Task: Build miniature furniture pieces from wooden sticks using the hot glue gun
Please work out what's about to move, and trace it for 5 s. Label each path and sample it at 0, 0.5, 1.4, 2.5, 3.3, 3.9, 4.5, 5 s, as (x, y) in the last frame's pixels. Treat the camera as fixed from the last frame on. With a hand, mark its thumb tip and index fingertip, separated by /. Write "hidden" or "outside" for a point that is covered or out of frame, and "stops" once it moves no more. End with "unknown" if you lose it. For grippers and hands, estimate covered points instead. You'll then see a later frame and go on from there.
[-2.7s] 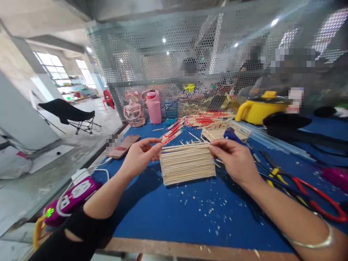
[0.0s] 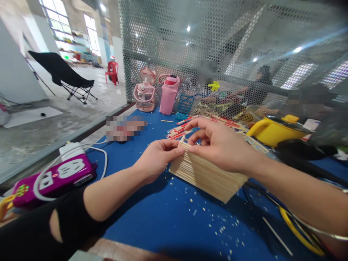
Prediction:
wooden stick box panel: (207, 173) (206, 175) (223, 179) (236, 169) (256, 185) (241, 194) (245, 199) (249, 196)
thin wooden stick: (188, 146) (208, 153) (213, 154) hidden hidden hidden hidden hidden
left hand: (189, 149)/(189, 150) (185, 146)/(185, 147) (189, 150)/(187, 149) (180, 148)/(184, 144) (209, 140)/(199, 154) (213, 156)/(207, 160) (219, 159)/(212, 164) (214, 146)/(212, 151)
right hand: (186, 146)/(181, 132) (262, 140)/(242, 147) (244, 171)/(240, 178) (271, 173)/(278, 161) (254, 170)/(236, 156) (238, 179)/(222, 162) (241, 186)/(230, 167) (242, 190)/(232, 172)

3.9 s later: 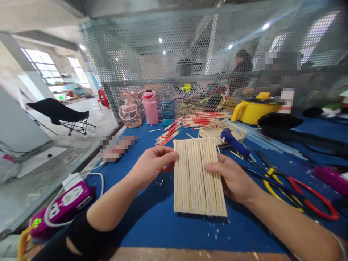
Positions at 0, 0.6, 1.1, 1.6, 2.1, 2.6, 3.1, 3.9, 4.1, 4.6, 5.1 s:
wooden stick box panel: (198, 177) (197, 179) (195, 176) (207, 161) (205, 164) (197, 171) (198, 171) (195, 174) (194, 174) (193, 188) (193, 188)
left hand: (179, 153)/(178, 157) (181, 154)/(181, 159) (172, 146)/(175, 150) (182, 164)/(185, 164) (188, 188)/(186, 171) (183, 163)/(181, 167) (188, 166)/(189, 167) (190, 170)/(192, 168) (188, 168)/(191, 166) (182, 173)/(178, 174) (179, 155)/(177, 168)
right hand: (204, 166)/(192, 155) (203, 170)/(195, 158) (203, 174)/(195, 162) (215, 152)/(200, 148) (212, 154)/(199, 144) (205, 162)/(196, 152) (214, 155)/(225, 130) (202, 158)/(191, 140) (202, 158)/(189, 136) (200, 143)/(200, 135) (201, 153)/(200, 148)

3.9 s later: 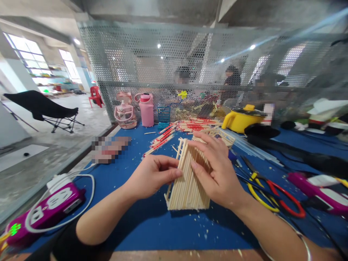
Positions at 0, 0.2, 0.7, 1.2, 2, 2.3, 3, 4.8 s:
wooden stick box panel: (189, 176) (188, 176) (186, 190) (186, 190) (185, 190) (185, 190) (186, 190) (189, 189)
left hand: (185, 173)/(187, 171) (183, 171)/(186, 169) (176, 175)/(172, 176) (174, 158)/(171, 170) (175, 160)/(175, 167) (174, 165)/(172, 168) (173, 165)/(171, 168) (176, 177)/(174, 166)
right hand: (197, 161)/(187, 144) (197, 162)/(186, 141) (194, 148)/(194, 140) (195, 156)/(194, 152) (193, 162)/(192, 164) stops

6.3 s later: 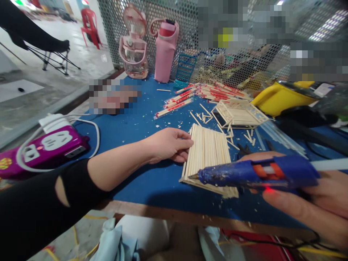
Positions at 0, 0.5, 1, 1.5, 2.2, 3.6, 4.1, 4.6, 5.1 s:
wooden stick box panel: (209, 158) (209, 158) (212, 160) (234, 126) (203, 152) (203, 151) (202, 151) (202, 152) (233, 133)
blue hot glue gun: hidden hidden hidden (246, 116) (250, 124) stops
thin wooden stick: (265, 189) (265, 189) (265, 189) (265, 189) (267, 190) (201, 176) (197, 174) (205, 173) (289, 122)
left hand: (195, 143)/(197, 144) (195, 143)/(197, 143) (202, 143)/(199, 146) (206, 129)/(211, 128) (199, 140)/(190, 138) (192, 139)/(190, 142) (192, 140)/(190, 143) (193, 140)/(189, 142) (204, 134)/(206, 132)

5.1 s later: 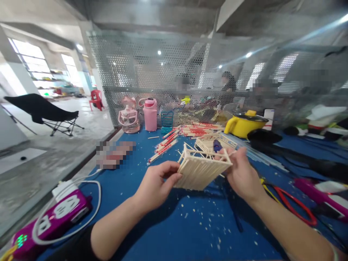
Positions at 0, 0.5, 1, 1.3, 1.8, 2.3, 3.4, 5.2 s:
wooden stick box panel: (200, 168) (196, 166) (187, 160) (183, 160) (188, 163) (195, 165) (195, 190) (190, 182)
thin wooden stick: (229, 154) (231, 179) (225, 171) (220, 169) (232, 160) hidden hidden hidden
left hand: (180, 174)/(183, 171) (183, 159)/(182, 157) (175, 156)/(173, 153) (174, 156)/(171, 154) (175, 158)/(175, 156) (180, 163)/(182, 161) (180, 158)/(184, 158) (180, 165)/(181, 158)
right hand: (240, 148)/(223, 160) (217, 167)/(223, 167) (217, 165)/(227, 169) (217, 172)/(216, 173) (223, 160)/(219, 157) (211, 173)/(209, 162) (210, 185)/(210, 191) (272, 189)/(275, 184)

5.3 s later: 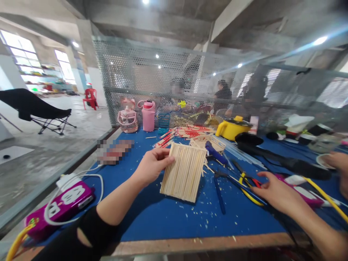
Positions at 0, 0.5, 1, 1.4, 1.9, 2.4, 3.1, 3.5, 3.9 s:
wooden stick box panel: (183, 172) (185, 172) (185, 172) (186, 173) (189, 177) (189, 175) (186, 209) (176, 184) (177, 181)
red and yellow scissors: (250, 185) (253, 186) (252, 166) (279, 154) (218, 173) (219, 173) (262, 186) (255, 186) (255, 186)
left hand: (177, 158)/(178, 153) (177, 159)/(177, 154) (177, 159)/(177, 154) (179, 159)/(178, 155) (184, 164)/(183, 158) (181, 162)/(181, 159) (197, 178)/(194, 183) (191, 176)/(195, 175) (172, 168)/(163, 178)
right hand: (252, 182)/(255, 177) (246, 180)/(248, 178) (253, 175)/(263, 165) (258, 156)/(271, 148) (211, 182)/(211, 162) (211, 183)/(213, 163) (257, 182)/(258, 184) (211, 162)/(210, 168) (191, 170)/(198, 178)

